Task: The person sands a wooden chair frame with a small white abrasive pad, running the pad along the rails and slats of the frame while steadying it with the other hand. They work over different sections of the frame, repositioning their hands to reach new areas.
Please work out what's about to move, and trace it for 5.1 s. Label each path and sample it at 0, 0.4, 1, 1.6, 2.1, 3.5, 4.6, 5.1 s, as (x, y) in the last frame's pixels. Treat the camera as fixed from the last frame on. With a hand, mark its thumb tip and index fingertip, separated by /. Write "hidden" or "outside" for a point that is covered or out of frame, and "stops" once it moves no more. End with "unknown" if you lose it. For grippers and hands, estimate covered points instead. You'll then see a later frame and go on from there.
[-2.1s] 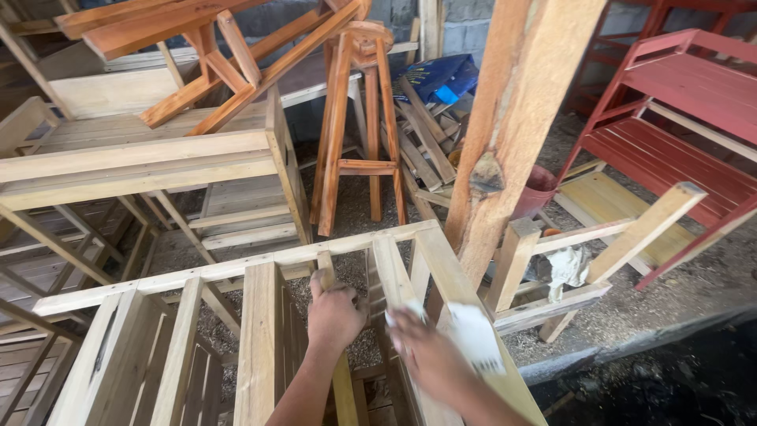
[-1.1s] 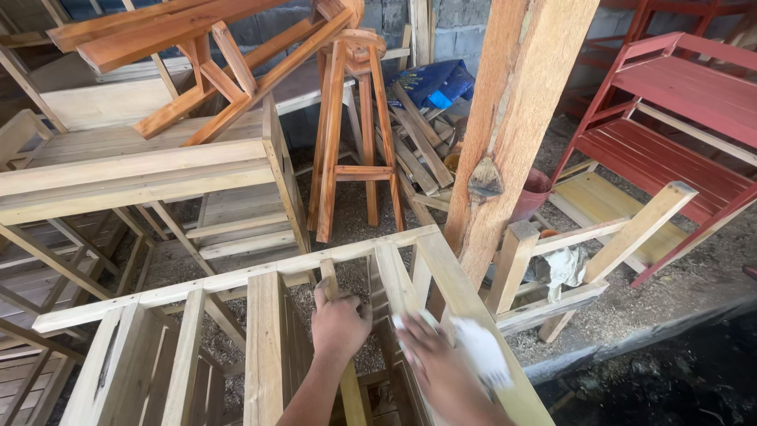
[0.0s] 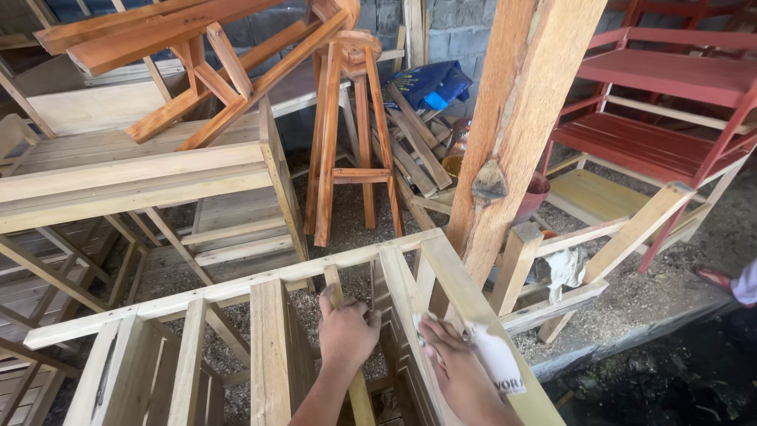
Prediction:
white-backed sandpaper sheet: (483, 353) (451, 287) outside outside (507, 425) (523, 410) (494, 344) (465, 273)
left hand: (376, 315)/(366, 321) (376, 317)/(365, 315) outside/(390, 411) outside/(390, 414) (405, 423)/(391, 413) outside/(388, 402) (467, 360)/(441, 323) (450, 363)/(439, 326)
right hand: (424, 338)/(418, 317) (397, 275)/(395, 257) outside outside/(447, 408) outside outside/(500, 409) (484, 390)/(477, 351) (433, 290)/(427, 268)

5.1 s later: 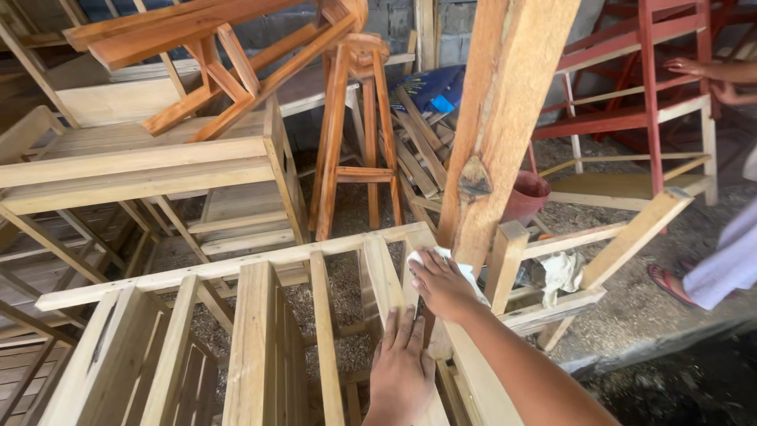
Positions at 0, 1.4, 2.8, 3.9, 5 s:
white-backed sandpaper sheet: (447, 267) outside outside outside outside
left hand: (422, 351)/(416, 316) outside outside/(348, 404) outside outside
right hand: (414, 282)/(411, 261) outside outside stops

